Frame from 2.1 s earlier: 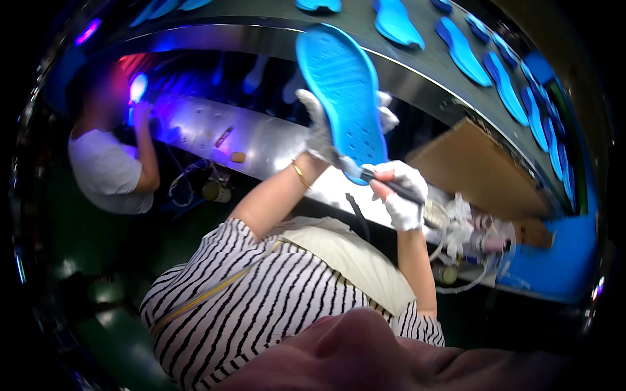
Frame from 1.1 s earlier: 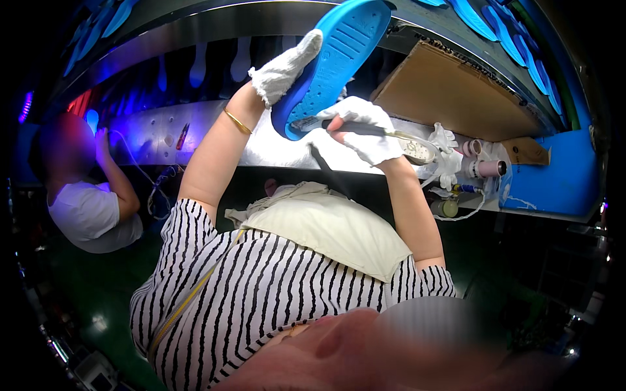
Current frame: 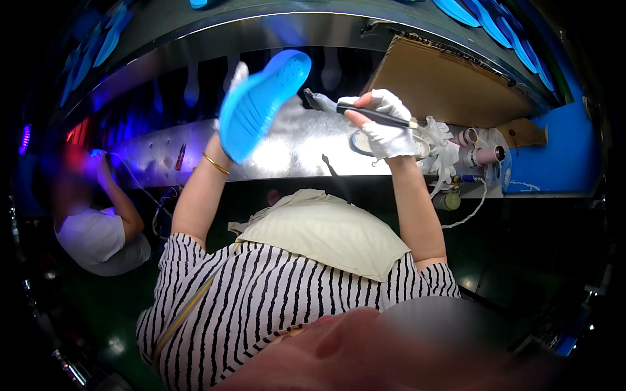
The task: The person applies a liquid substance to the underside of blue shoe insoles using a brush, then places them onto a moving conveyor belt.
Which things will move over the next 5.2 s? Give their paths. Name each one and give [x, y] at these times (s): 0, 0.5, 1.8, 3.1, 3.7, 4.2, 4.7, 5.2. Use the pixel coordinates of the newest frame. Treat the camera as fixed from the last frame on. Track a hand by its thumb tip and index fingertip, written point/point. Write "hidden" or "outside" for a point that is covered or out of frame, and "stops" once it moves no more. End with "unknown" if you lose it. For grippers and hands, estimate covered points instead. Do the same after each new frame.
black-handled brush with tube: [364, 112] [353, 115] [358, 119] [353, 138] [353, 130] [367, 120] [356, 129] [351, 117]
blue shoe insole: [262, 103] [327, 125] [314, 71] [312, 58] [341, 93] [343, 87] [335, 78] [331, 85]
left hand: [245, 68]/[286, 74] [296, 93]/[334, 94] [264, 71]/[331, 61] [264, 40]/[320, 43] [329, 60]/[336, 80] [313, 55]/[337, 77] [298, 65]/[348, 70] [297, 77]/[335, 79]
right hand: [345, 116]/[353, 108] [334, 106]/[344, 96] [346, 125]/[353, 116] [338, 144]/[345, 137] [343, 143]/[340, 139] [353, 129]/[356, 122] [339, 128]/[345, 122] [331, 113]/[337, 106]

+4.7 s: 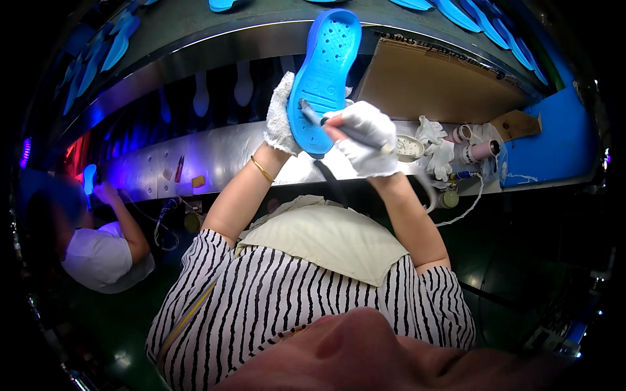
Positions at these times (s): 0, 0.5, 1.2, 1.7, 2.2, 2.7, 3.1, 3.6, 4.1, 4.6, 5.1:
black-handled brush with tube: [344, 130] [339, 118] [348, 109] [364, 105] [349, 103] [343, 109] [369, 121] [367, 112] [370, 116] [387, 113] [374, 105]
blue shoe insole: [322, 83] [319, 90] [293, 69] [180, 7] [176, 8] [176, 8] [176, 8] [176, 8] hidden hidden hidden
blue shoe insole: hidden hidden hidden hidden hidden hidden [253, 152] [303, 182] [310, 208] [336, 227] [319, 123]
left hand: [286, 72]/[335, 75] [286, 84]/[323, 84] [258, 59]/[302, 55] [157, 14]/[185, 4] [114, 70]/[113, 57] [133, 71]/[137, 51] [218, 85]/[269, 72] [300, 131]/[331, 132] [287, 231]/[323, 184] [304, 226]/[374, 226] [279, 65]/[335, 73]
right hand: [328, 130]/[333, 124] [319, 116]/[324, 109] [341, 110]/[330, 104] [347, 107]/[346, 98] [328, 107]/[332, 97] [326, 118]/[330, 109] [349, 124]/[358, 115] [349, 117]/[359, 109] [370, 113]/[376, 109] [393, 111]/[399, 108] [368, 102]/[374, 95]

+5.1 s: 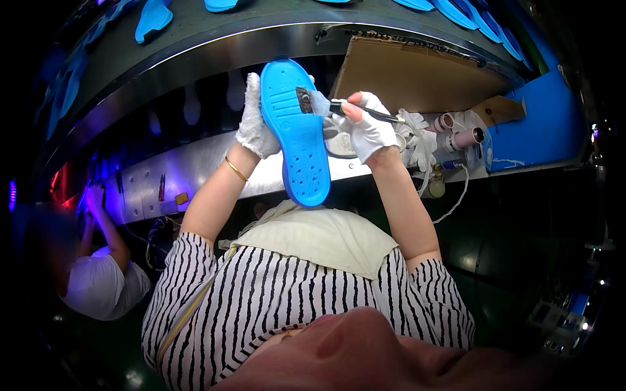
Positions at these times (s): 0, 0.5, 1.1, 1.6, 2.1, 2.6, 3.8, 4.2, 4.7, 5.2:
black-handled brush with tube: [352, 109] [331, 142] [320, 123] [325, 162] [309, 167] [313, 140] [304, 142] [313, 139] [324, 123] [321, 134]
blue shoe insole: [296, 132] [287, 135] [294, 139] [279, 159] [254, 118] [217, 98] [274, 107] [269, 112] [251, 144] [293, 141]
left hand: [250, 75]/[310, 78] [229, 94]/[289, 87] [237, 100]/[284, 92] [225, 119]/[286, 113] [202, 124]/[275, 94] [164, 131]/[244, 64] [273, 70]/[282, 77] [270, 74]/[276, 79] [233, 112]/[270, 112] [253, 104]/[297, 99]
right hand: [346, 106]/[352, 98] [314, 143]/[319, 134] [300, 125]/[309, 116] [309, 167]/[314, 159] [292, 172]/[296, 163] [299, 151]/[304, 143] [295, 158]/[294, 151] [308, 148]/[307, 145] [311, 125]/[319, 114] [304, 132]/[308, 122]

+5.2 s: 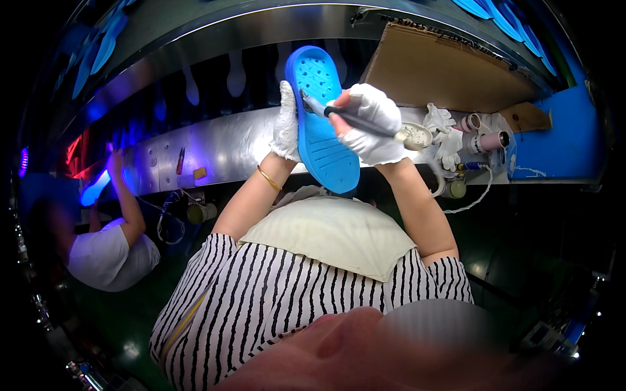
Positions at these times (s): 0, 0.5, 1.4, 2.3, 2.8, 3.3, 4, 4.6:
black-handled brush with tube: [350, 118] [333, 139] [336, 139] [347, 141] [328, 126] [356, 118] [330, 148] [348, 118]
blue shoe insole: [320, 122] [299, 101] [290, 58] [284, 52] [328, 80] [328, 98] [312, 72] [314, 85]
left hand: [282, 82]/[327, 81] [253, 71]/[307, 65] [236, 70]/[297, 40] [231, 43]/[298, 31] [301, 54]/[315, 72] [313, 65]/[321, 83] [274, 67]/[325, 63] [275, 82]/[325, 78]
right hand: [333, 114]/[338, 104] [322, 141]/[323, 131] [319, 137]/[326, 130] [329, 149]/[334, 141] [319, 140]/[315, 132] [347, 132]/[346, 126] [315, 144]/[320, 137] [325, 119]/[330, 108]

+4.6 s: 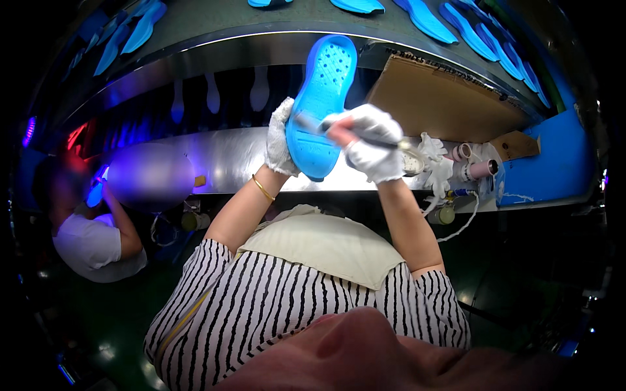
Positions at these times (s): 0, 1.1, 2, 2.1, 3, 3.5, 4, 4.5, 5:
black-handled brush with tube: [350, 135] [375, 120] [358, 120] [362, 117] [327, 132] [325, 154] [337, 171] [335, 160] [330, 160]
blue shoe insole: [321, 106] [217, 6] [207, 5] [207, 5] [207, 5] hidden hidden hidden hidden
blue shoe insole: hidden hidden [123, 54] [137, 78] [310, 151] [301, 157] [308, 147] [266, 101] [267, 89]
left hand: [288, 99]/[331, 100] [186, 15]/[234, 0] [85, 69]/[91, 59] [64, 89]/[79, 78] [263, 112]/[305, 104] [256, 110]/[307, 108] [275, 131]/[314, 130] [214, 114]/[291, 77] [208, 111]/[295, 69]
right hand: [330, 134]/[335, 125] [362, 125]/[364, 116] [346, 126]/[347, 117] [350, 123]/[353, 115] [309, 123]/[320, 115] [312, 155]/[317, 147] [329, 173]/[335, 166] [313, 165]/[318, 157] [319, 166]/[324, 156]

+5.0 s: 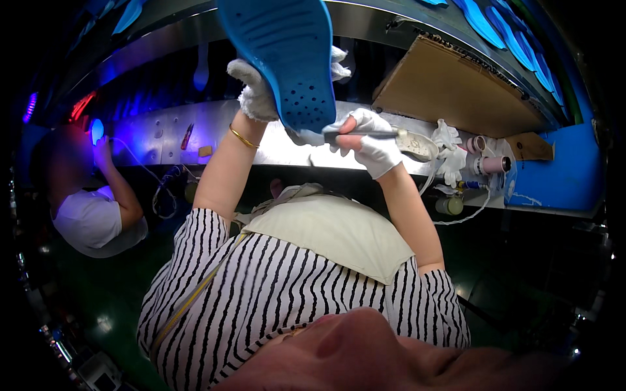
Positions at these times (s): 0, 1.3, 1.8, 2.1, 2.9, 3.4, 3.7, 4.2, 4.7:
black-handled brush with tube: [347, 135] [359, 108] [377, 107] [367, 103] [350, 122] [355, 118] [337, 122] [350, 116] [349, 117]
blue shoe insole: [287, 54] [320, 80] [290, 104] [337, 122] [301, 89] [310, 49] [301, 43] [304, 39] [335, 47]
left hand: [219, 73]/[318, 36] [331, 44]/[330, 55] [278, 66]/[316, 78] [310, 82]/[345, 88] [255, 60]/[312, 58] [257, 52]/[324, 38] [248, 48]/[308, 28] [252, 33]/[313, 24] [288, 24]/[333, 38]
right hand: [335, 140]/[341, 130] [351, 120]/[350, 116] [364, 105]/[374, 97] [352, 97]/[361, 91] [331, 126]/[336, 115] [332, 124]/[343, 116] [326, 125]/[332, 119] [335, 121]/[340, 116] [337, 120]/[340, 115]

